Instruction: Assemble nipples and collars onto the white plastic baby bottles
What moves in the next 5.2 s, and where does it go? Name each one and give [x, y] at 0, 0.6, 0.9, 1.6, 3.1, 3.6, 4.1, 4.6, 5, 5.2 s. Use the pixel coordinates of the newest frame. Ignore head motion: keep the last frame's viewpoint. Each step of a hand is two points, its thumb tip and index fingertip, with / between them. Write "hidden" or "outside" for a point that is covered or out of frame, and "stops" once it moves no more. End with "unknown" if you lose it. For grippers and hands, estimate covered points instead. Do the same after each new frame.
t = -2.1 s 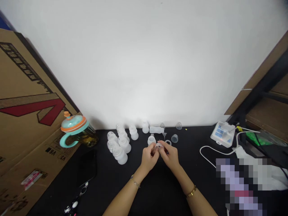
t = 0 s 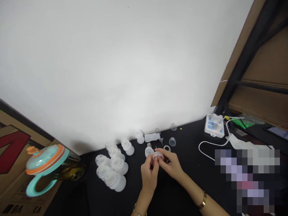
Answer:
left hand: [157, 157]/[158, 162] [156, 157]/[156, 163] [156, 158]/[155, 165] [155, 157]/[154, 166] [155, 158]/[152, 170] stops
right hand: [158, 157]/[154, 151] [157, 157]/[153, 152] [157, 157]/[153, 152] [155, 157]/[152, 152] [158, 156]/[152, 154] stops

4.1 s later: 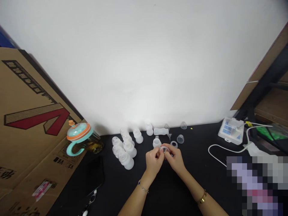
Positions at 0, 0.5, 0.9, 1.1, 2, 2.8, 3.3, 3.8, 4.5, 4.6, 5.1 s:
white collar with clear nipple: [164, 149] [163, 149] [163, 149] [163, 149] [163, 149] [162, 148] [164, 148] [164, 148] [176, 138] stops
left hand: [161, 149]/[159, 159] [161, 149]/[160, 159] [161, 148]/[159, 158] [161, 148]/[159, 158] [161, 149]/[158, 158] [159, 148]/[160, 155] [159, 150]/[162, 156] [161, 151]/[162, 154] [161, 149]/[155, 140] [159, 148]/[155, 141] [152, 148]/[158, 140]
right hand: [164, 150]/[160, 147] [164, 149]/[160, 147] [164, 147]/[159, 147] [164, 148]/[159, 146] [164, 148]/[159, 146] [161, 149]/[157, 144] [161, 150]/[159, 146] [164, 146]/[160, 146] [179, 134]/[175, 133] [179, 134]/[175, 133] [177, 135]/[176, 133]

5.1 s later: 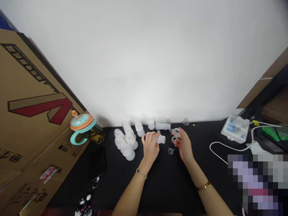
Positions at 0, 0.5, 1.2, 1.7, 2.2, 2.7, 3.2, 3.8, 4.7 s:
white collar with clear nipple: [176, 133] [174, 133] [173, 132] [173, 135] [173, 135] [168, 135] [168, 135] [171, 135] [171, 135]
white plastic baby bottle: [157, 139] [158, 139] [160, 140] [160, 140] [161, 141] [162, 140] [162, 140] [165, 142] [165, 142]
left hand: [154, 142]/[160, 134] [156, 142]/[159, 133] [158, 142]/[160, 134] [159, 142]/[160, 134] [160, 143]/[161, 134] [160, 143]/[161, 134] [161, 144]/[159, 130] [165, 146]/[165, 136] [167, 146]/[166, 135]
right hand: [180, 130]/[178, 128] [173, 135]/[175, 128] [172, 135]/[172, 129] [173, 133]/[173, 133] [175, 132]/[174, 131] [172, 135]/[173, 129] [172, 135]/[173, 128] [175, 134]/[176, 126] [176, 134]/[177, 126]

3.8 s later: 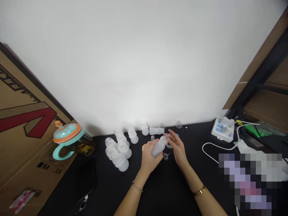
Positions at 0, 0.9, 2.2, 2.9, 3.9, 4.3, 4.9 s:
right hand: [168, 139]/[169, 131] [169, 138]/[169, 130] [165, 138]/[166, 138] [166, 138]/[169, 145] [166, 139]/[164, 136] [168, 138]/[165, 135] [167, 138]/[166, 138]

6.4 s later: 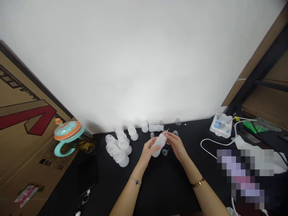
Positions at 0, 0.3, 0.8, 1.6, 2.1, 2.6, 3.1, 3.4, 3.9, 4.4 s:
white collar with clear nipple: [163, 137] [163, 137] [164, 137] [164, 136] [158, 134] [152, 131] [154, 131] [154, 131] [159, 134] [158, 134]
white plastic baby bottle: [158, 146] [157, 143] [159, 147] [159, 144] [154, 140] [152, 142] [153, 143] [153, 143] [154, 140] [153, 140]
left hand: [161, 146]/[160, 138] [162, 146]/[158, 136] [163, 148]/[161, 138] [162, 147]/[159, 136] [158, 143]/[153, 134] [151, 138]/[154, 135] [152, 138]/[155, 136] [153, 138]/[155, 136] [158, 143]/[153, 135] [155, 142]/[152, 135]
right hand: [166, 135]/[163, 134] [165, 135]/[163, 133] [166, 136]/[163, 132] [162, 138]/[160, 134] [180, 129]/[182, 123] [173, 134]/[174, 128] [174, 135]/[174, 130] [175, 132]/[177, 128] [181, 128]/[179, 128] [178, 129]/[176, 128]

